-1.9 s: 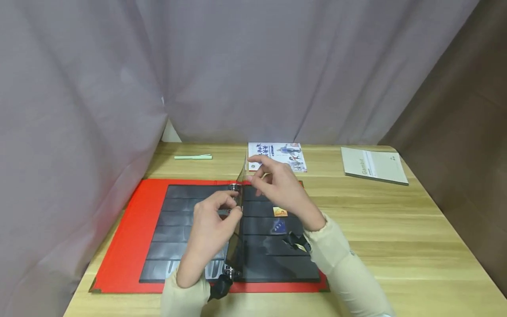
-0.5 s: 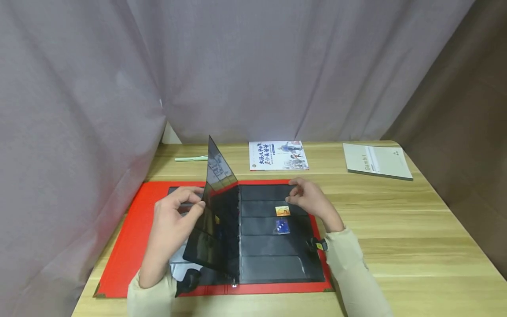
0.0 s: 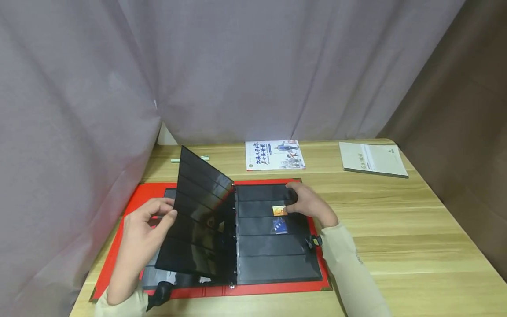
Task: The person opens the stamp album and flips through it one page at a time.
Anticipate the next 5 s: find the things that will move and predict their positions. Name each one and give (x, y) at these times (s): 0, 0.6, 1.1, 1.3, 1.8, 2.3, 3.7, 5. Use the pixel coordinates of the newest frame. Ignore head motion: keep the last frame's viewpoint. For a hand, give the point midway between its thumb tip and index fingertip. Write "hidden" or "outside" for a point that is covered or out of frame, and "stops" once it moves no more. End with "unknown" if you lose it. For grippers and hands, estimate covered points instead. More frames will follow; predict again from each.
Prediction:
black plastic stamp album page: (201, 218) (191, 226) (186, 231) (187, 233) (190, 236) stops
left hand: (185, 212) (163, 224) (156, 231) (153, 237) (156, 247) (160, 248) (205, 250) (205, 251)

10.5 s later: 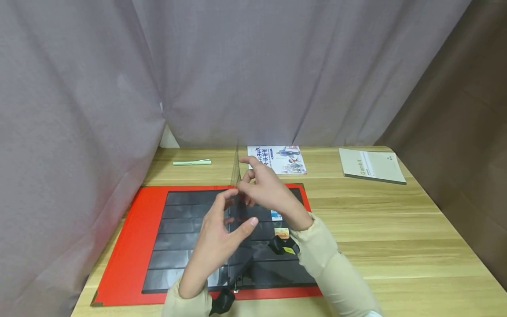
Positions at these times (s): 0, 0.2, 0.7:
black album page with yellow and dark blue stamps: (240, 221) (236, 221) (228, 223)
left hand: (256, 203) (252, 205) (236, 207)

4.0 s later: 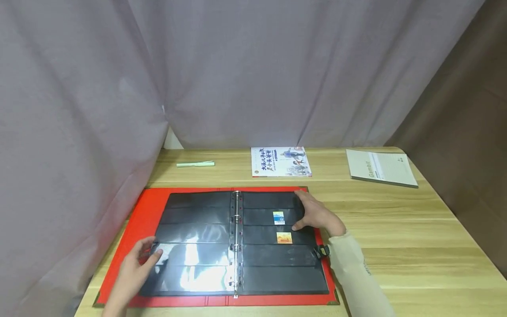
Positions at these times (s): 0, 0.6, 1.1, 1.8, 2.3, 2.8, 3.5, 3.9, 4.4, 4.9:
black album page with light blue and orange stamps: (280, 242) (280, 242) (280, 242) (279, 240) (279, 241) (280, 239) (279, 239) (279, 237) (279, 234) (277, 231)
left hand: (169, 242) (173, 245) (193, 241) (208, 244) (210, 246) (210, 247) (213, 254) stops
right hand: (302, 209) (303, 210) (303, 211) (301, 216) (303, 212) (303, 210) (320, 213) (319, 219) (320, 213) (316, 208)

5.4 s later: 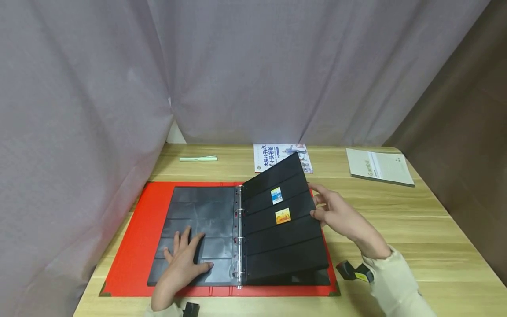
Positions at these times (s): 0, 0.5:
right hand: (317, 196) (310, 189)

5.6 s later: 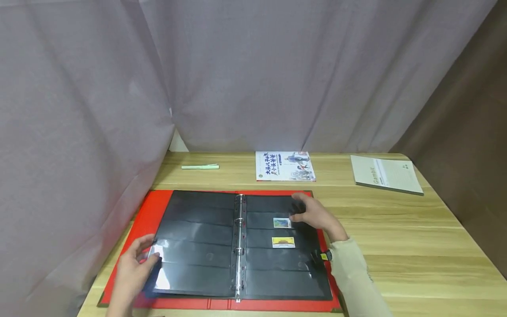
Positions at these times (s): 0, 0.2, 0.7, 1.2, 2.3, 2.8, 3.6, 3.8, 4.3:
left hand: (167, 243) (168, 247) (174, 250) (185, 250) (221, 252) (221, 253) unknown
right hand: (299, 205) (299, 207) (300, 212) (301, 212) (300, 218) (300, 212) (315, 212) (320, 212) (322, 218)

